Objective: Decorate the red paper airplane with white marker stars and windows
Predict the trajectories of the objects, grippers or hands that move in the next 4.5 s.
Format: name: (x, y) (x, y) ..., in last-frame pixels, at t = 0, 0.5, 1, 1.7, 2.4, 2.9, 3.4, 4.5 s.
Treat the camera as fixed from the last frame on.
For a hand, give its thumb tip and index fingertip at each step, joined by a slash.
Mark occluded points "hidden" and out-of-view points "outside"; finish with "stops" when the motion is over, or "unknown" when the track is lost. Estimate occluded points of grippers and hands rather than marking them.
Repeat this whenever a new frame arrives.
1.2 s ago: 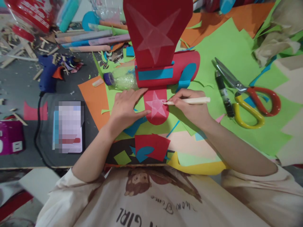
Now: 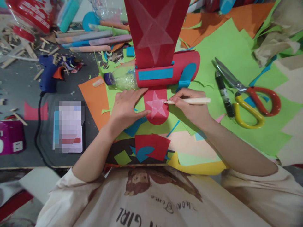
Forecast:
red paper and bottle airplane: (156, 71) (156, 71) (156, 71) (156, 68) (170, 74) (154, 80) (160, 79) (164, 85)
white acrylic marker: (188, 101) (191, 101) (190, 102) (225, 57) (221, 89) (183, 127) (194, 147) (189, 96)
left hand: (147, 109)/(145, 91) (147, 109)/(145, 91) (147, 109)/(145, 91) (148, 106)/(146, 91) (153, 118)/(158, 108) (158, 127)/(150, 91) (138, 94)/(126, 75) (145, 100)/(135, 78)
right hand: (170, 99)/(172, 105) (174, 98)/(175, 104) (174, 98)/(173, 105) (190, 76)/(210, 42) (189, 96)/(207, 82) (167, 124)/(165, 122) (171, 148)/(164, 146) (162, 97)/(170, 101)

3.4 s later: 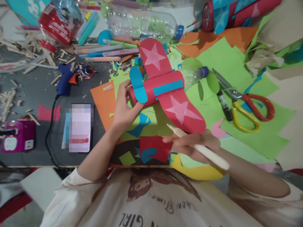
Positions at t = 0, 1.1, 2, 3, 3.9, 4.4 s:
white acrylic marker: (197, 146) (191, 100) (187, 101) (189, 100) stops
left hand: (145, 98)/(135, 81) (151, 104)/(142, 84) (150, 106)/(143, 85) stops
right hand: (176, 146)/(169, 145) (167, 100)/(175, 104) (165, 101)/(171, 107) (167, 98)/(170, 104) (167, 99)/(171, 103) (167, 101)/(171, 107)

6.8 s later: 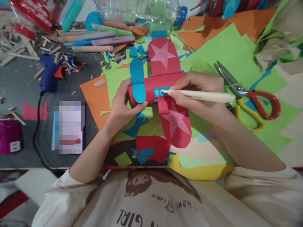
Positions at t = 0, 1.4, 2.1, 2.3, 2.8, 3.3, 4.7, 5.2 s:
white acrylic marker: (198, 95) (200, 94) (206, 94) (207, 93) (203, 94) (205, 94) stops
right hand: (169, 94)/(177, 101) (167, 95)/(176, 101) (170, 94)/(178, 95) (169, 93)/(180, 97) (169, 96)/(177, 102) (172, 97)/(178, 102) (173, 93)/(183, 98) (167, 97)/(179, 100)

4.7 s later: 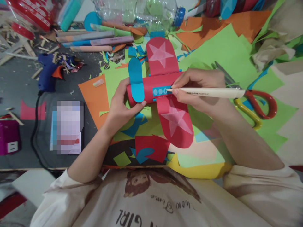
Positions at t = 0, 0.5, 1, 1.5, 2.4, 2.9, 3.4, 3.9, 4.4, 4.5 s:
white acrylic marker: (205, 92) (204, 94) (204, 93) (213, 89) (201, 95) (206, 93) (202, 95) stops
right hand: (171, 93)/(181, 97) (165, 97)/(177, 99) (167, 93)/(176, 97) (174, 91)/(181, 95) (169, 96)/(178, 102) (172, 93)/(179, 99) (171, 94)/(176, 99) (171, 94)/(179, 98) stops

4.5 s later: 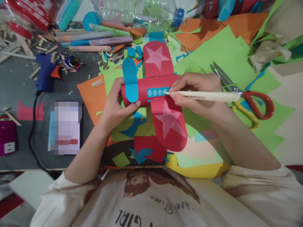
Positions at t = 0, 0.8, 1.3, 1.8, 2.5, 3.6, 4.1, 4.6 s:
white acrylic marker: (202, 95) (212, 90) (207, 92) (211, 91) (208, 92) (209, 92) (223, 81) (212, 91)
right hand: (168, 96)/(176, 100) (174, 94)/(183, 98) (172, 95)/(181, 98) (175, 94)/(184, 99) (174, 94)/(183, 99) (175, 95)/(185, 100) (179, 85)/(191, 87) (175, 93)/(184, 100)

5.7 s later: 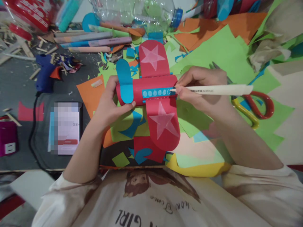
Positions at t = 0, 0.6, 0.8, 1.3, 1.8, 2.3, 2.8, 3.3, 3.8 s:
white acrylic marker: (211, 90) (208, 92) (209, 91) (209, 91) (209, 91) (209, 91) (220, 83) (215, 87) (218, 85)

